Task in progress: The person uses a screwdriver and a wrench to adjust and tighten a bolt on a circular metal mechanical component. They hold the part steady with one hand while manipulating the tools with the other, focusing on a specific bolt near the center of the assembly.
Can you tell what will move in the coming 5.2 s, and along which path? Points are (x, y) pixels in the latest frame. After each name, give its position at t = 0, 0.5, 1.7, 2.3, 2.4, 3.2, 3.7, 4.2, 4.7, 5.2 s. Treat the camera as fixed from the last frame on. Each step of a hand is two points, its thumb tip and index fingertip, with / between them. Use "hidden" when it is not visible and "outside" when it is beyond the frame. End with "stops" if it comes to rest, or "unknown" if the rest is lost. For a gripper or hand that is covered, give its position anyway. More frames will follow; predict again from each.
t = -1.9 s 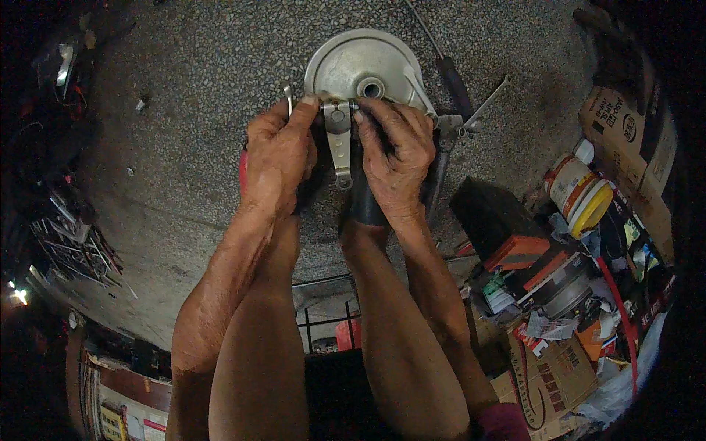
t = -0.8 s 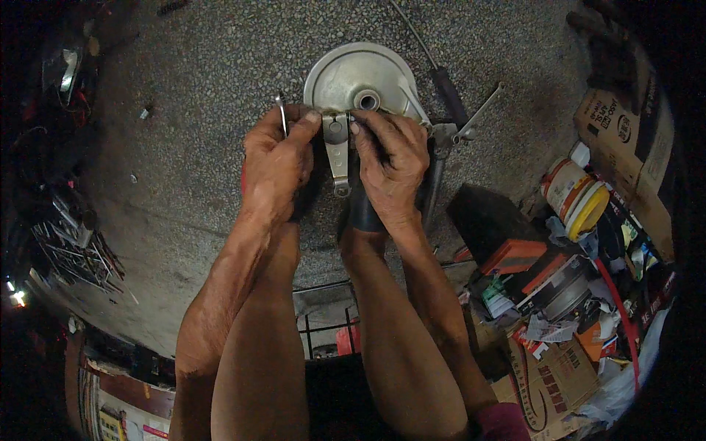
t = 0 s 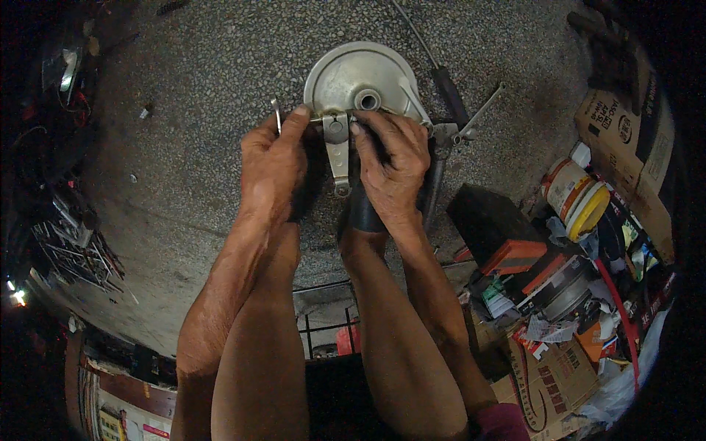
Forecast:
small silver combination wrench: (279, 121) (258, 122) (264, 120) (266, 118) (266, 118) (265, 121) (266, 120) (266, 117) (268, 118) (262, 116)
small steel bolt: (319, 119) (292, 92) (306, 123) (306, 122) (306, 122) (306, 125) (307, 124) stops
small metal nut: (352, 118) (415, 103) hidden hidden hidden hidden hidden hidden hidden hidden
left hand: (301, 108)/(308, 130) (273, 106)/(281, 112) (289, 121)/(293, 125) (290, 124)/(294, 127) (291, 124)/(294, 127) (291, 124)/(298, 124) (291, 124)/(295, 124) (290, 123)/(295, 118) (291, 123)/(299, 122) (291, 121)/(297, 116)
right hand: (358, 131)/(362, 113) (420, 115)/(412, 102) (383, 117)/(381, 115) (356, 118)/(357, 114) (357, 118)/(358, 113) (354, 122)/(355, 117) (353, 121)/(357, 113) (355, 123)/(357, 112) stops

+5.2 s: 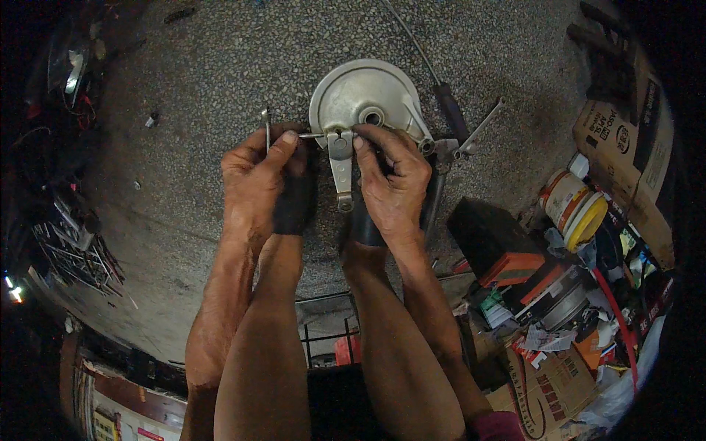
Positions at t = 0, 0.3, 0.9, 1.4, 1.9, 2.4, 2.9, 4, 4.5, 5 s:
small silver combination wrench: (268, 131) (274, 132) (271, 133) (280, 134) (282, 129) (309, 132) (286, 128) (292, 129) (290, 130) (287, 134)
small steel bolt: (309, 136) (313, 138) (310, 138) (320, 140) (323, 134) (332, 137) (325, 138) (332, 132) stops
left hand: (296, 137)/(302, 132) (298, 139)/(303, 136) (295, 139)/(299, 136) (302, 139)/(308, 135) (313, 143)/(315, 133) (321, 146)/(331, 133) (313, 144)/(317, 135) (322, 139)/(321, 139) (322, 142)/(316, 131) (316, 136)/(313, 142)

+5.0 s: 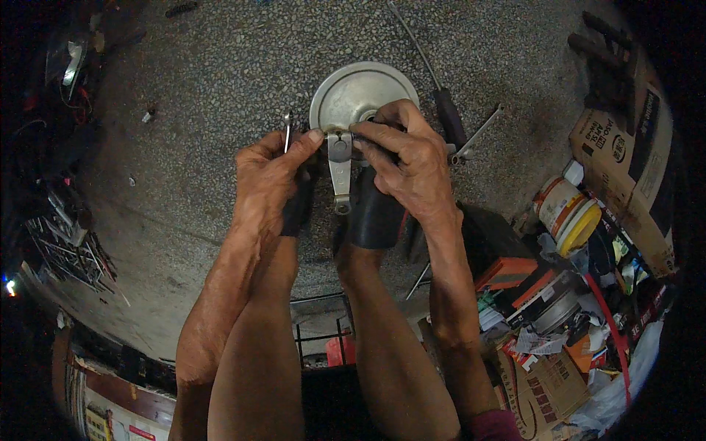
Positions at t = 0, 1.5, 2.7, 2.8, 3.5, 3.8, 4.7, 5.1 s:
left hand: (317, 137)/(313, 143) (319, 143)/(318, 135) (314, 139)/(310, 134) (316, 138)/(312, 134) (314, 140)/(310, 138) (316, 139)/(313, 140) (311, 144)/(306, 137) (291, 150)/(300, 154)

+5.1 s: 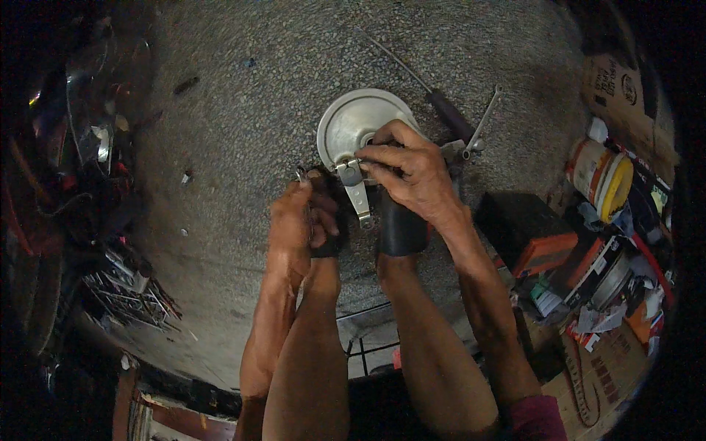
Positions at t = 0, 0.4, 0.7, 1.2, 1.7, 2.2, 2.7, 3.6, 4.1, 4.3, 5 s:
small silver combination wrench: (302, 179) (327, 183) (329, 183) (332, 180) (330, 186) (334, 174) (337, 176) (334, 188) (336, 179) (322, 191) (332, 183)
left hand: (312, 183)/(322, 184) (331, 190)/(338, 199) (335, 189)/(336, 202) (336, 194)/(328, 195) (329, 204)/(318, 198) (336, 198)/(323, 204) (337, 197)/(329, 185) (339, 203)/(329, 202) (339, 202)/(331, 189) (332, 212)/(320, 204) (337, 205)/(328, 211)

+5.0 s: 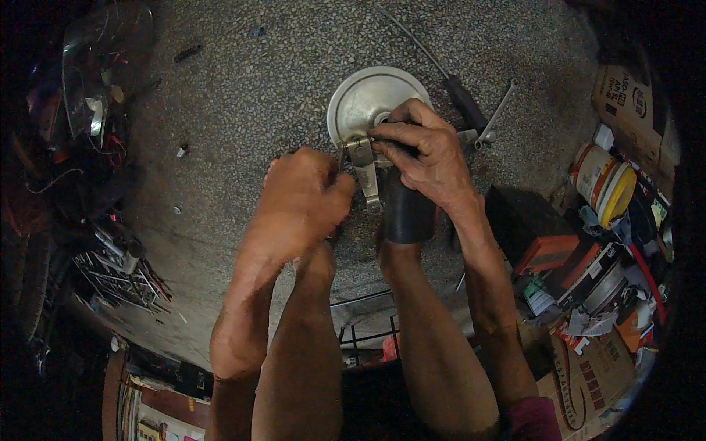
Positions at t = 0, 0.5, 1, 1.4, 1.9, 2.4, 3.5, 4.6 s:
left hand: (344, 187)/(334, 193) (352, 190)/(343, 182) (340, 187)/(327, 186) (338, 184)/(326, 190) (340, 186)/(327, 173) (337, 187)/(323, 176) (342, 180)/(331, 171) (335, 196)/(323, 186)

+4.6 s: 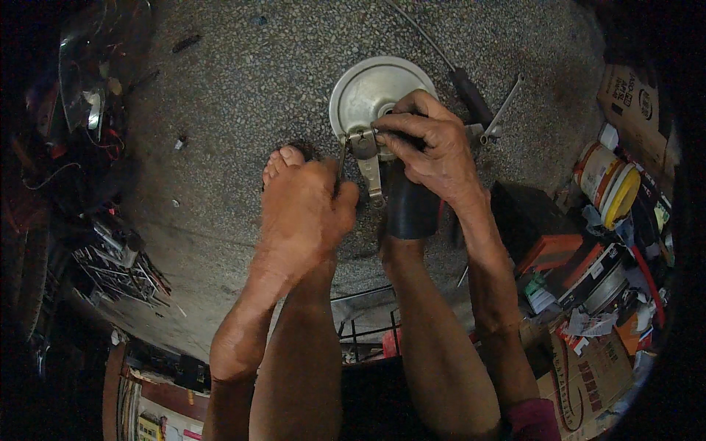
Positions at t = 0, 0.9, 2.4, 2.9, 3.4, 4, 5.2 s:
long silver wrench with socket end: (504, 106) (513, 106) (469, 214) (425, 192) (415, 207) (425, 169) (443, 146)
left hand: (337, 189)/(325, 179) (346, 178)/(334, 172) (350, 186)/(337, 172) (351, 184)/(337, 176) (350, 183)/(335, 176) (343, 181)/(330, 170) (349, 187)/(338, 178)
right hand: (384, 140)/(380, 123) (508, 93)/(513, 102) (442, 187)/(427, 160) (406, 179)/(405, 161) (402, 194)/(397, 173) (398, 155)/(397, 140) (409, 143)/(417, 130)

